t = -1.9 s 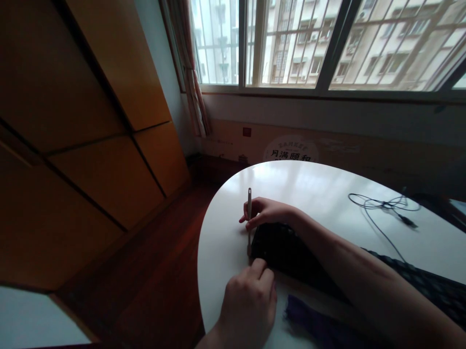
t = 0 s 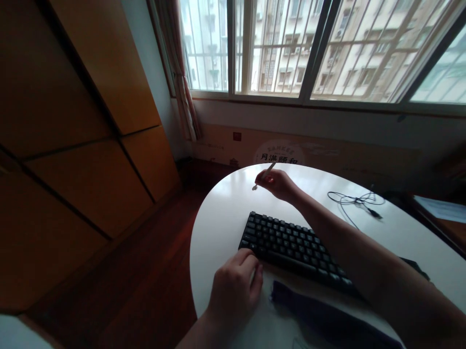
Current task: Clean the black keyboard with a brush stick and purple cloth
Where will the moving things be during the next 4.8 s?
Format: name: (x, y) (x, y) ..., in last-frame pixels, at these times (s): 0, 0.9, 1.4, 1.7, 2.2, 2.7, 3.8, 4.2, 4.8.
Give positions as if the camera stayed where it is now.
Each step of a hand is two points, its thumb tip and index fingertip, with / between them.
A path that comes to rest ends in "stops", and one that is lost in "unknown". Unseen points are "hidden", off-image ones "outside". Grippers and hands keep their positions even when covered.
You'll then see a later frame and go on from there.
white toothbrush-style cleaning brush: (264, 175) (279, 287) (267, 265) (269, 279) (260, 258) (289, 267) (356, 304) (287, 274) outside
left hand: (255, 267)/(260, 272) (266, 185)/(268, 189) (264, 190)/(266, 194) (269, 202)/(271, 203) (277, 215)/(279, 217) (280, 217)/(275, 220) (279, 216)/(276, 221) (279, 215)/(278, 218) (285, 218)/(282, 218)
right hand: (256, 184)/(258, 184) (304, 315)/(290, 311) (293, 291)/(266, 276) (293, 289)/(268, 280) (287, 278)/(262, 259) (319, 290)/(285, 266) outside/(358, 303) (332, 322)/(290, 276) outside

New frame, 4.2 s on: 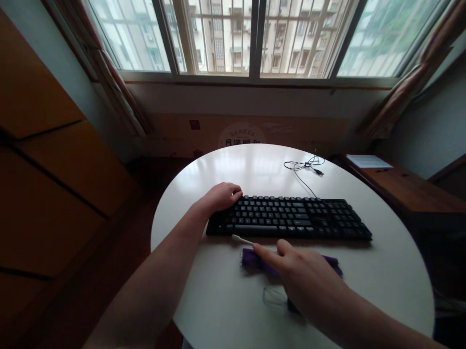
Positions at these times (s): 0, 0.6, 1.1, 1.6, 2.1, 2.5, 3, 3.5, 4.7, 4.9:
white toothbrush-style cleaning brush: (251, 243) (366, 255) (292, 243) (295, 239) (367, 247) (330, 244) (362, 249) (401, 249) (385, 235) (399, 245)
right hand: (290, 267)/(254, 244) (397, 289)/(363, 256) (327, 273)/(296, 245) (327, 260)/(296, 239) (412, 282)/(369, 250) (368, 274)/(334, 245) (404, 285)/(370, 250) (434, 281)/(402, 254) (396, 249)/(373, 235) (416, 258)/(389, 243)

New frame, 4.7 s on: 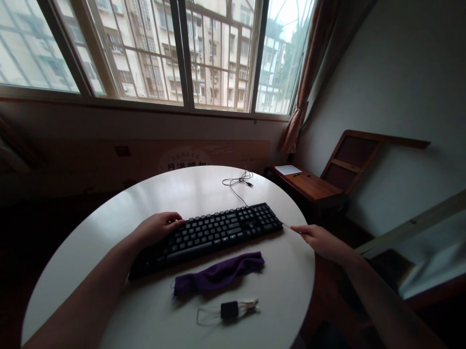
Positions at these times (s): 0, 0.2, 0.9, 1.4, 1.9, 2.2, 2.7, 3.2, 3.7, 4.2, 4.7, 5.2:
white toothbrush-style cleaning brush: (290, 227) (297, 231) (277, 210) (295, 240) (281, 213) (266, 213) (262, 219) (260, 216) (258, 223) (269, 241) (275, 233) (260, 229)
right hand: (295, 235)/(286, 229) (304, 237)/(294, 231) (285, 215)/(277, 212) (306, 245)/(293, 239) (291, 224)/(281, 215) (275, 221)/(267, 214) (270, 227)/(265, 220) (269, 229)/(262, 217) (270, 239)/(261, 226) (283, 261)/(270, 245) (290, 251)/(278, 235) (273, 239)/(263, 230)

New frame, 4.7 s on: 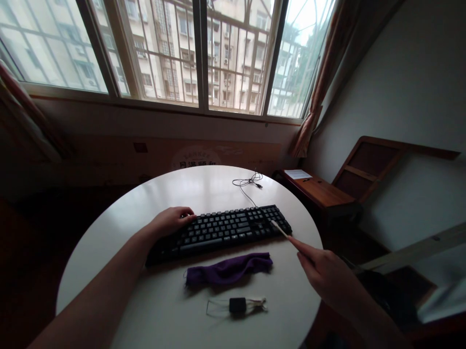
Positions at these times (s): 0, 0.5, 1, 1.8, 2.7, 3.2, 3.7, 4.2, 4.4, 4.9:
white toothbrush-style cleaning brush: (285, 235) (269, 230) (268, 229) (261, 246) (267, 224) (265, 231) (270, 227) (267, 223) (264, 228) (273, 225)
right hand: (300, 253)/(288, 237) (283, 240)/(273, 231) (280, 240)/(269, 230) (275, 263)/(262, 256) (279, 227)/(268, 228) (279, 230)/(268, 233) (282, 227)/(269, 232) (282, 224)/(271, 228) (280, 227)/(267, 231) (289, 229)/(278, 228)

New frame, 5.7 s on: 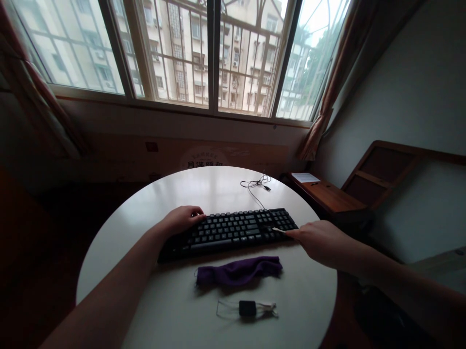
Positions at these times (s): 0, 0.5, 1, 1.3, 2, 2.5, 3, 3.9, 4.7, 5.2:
white toothbrush-style cleaning brush: (284, 232) (291, 235) (252, 188) (224, 189) (194, 225) (202, 224) (196, 222) (197, 237) (200, 214) (203, 214)
left hand: (206, 217)/(203, 218) (206, 217)/(203, 219) (197, 211)/(195, 216) (187, 204)/(187, 210) (182, 202)/(182, 208) (188, 207)/(188, 212) (187, 208)/(188, 212) (178, 204)/(179, 210) (167, 202)/(168, 208) (170, 201)/(171, 207)
right hand: (303, 240)/(285, 236) (306, 238)/(293, 237) (265, 199)/(254, 185) (242, 201)/(226, 190) (213, 226)/(194, 225) (221, 223)/(203, 226) (216, 225)/(196, 224) (213, 233)/(198, 239) (211, 216)/(200, 214) (212, 214)/(203, 213)

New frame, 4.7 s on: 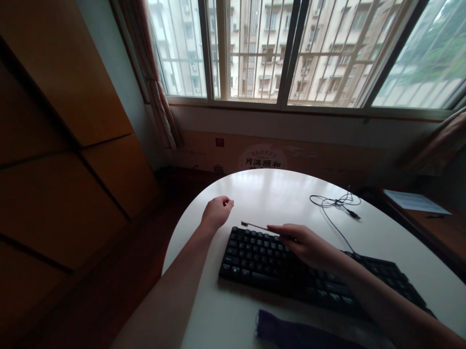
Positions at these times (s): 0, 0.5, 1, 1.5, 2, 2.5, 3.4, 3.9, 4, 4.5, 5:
white toothbrush-style cleaning brush: (266, 229) (268, 230) (254, 224) (291, 228) (370, 242) (424, 242) (408, 261) (403, 271) (396, 273) (399, 276) (401, 274)
right hand: (280, 238)/(265, 229) (281, 235)/(268, 228) (265, 226)/(255, 224) (305, 227)/(293, 229) (390, 241)/(371, 240) (451, 243)/(430, 238) (453, 274)/(418, 258) (422, 298)/(397, 269) (415, 297)/(391, 270) (426, 302)/(398, 275) (430, 304)/(400, 275)

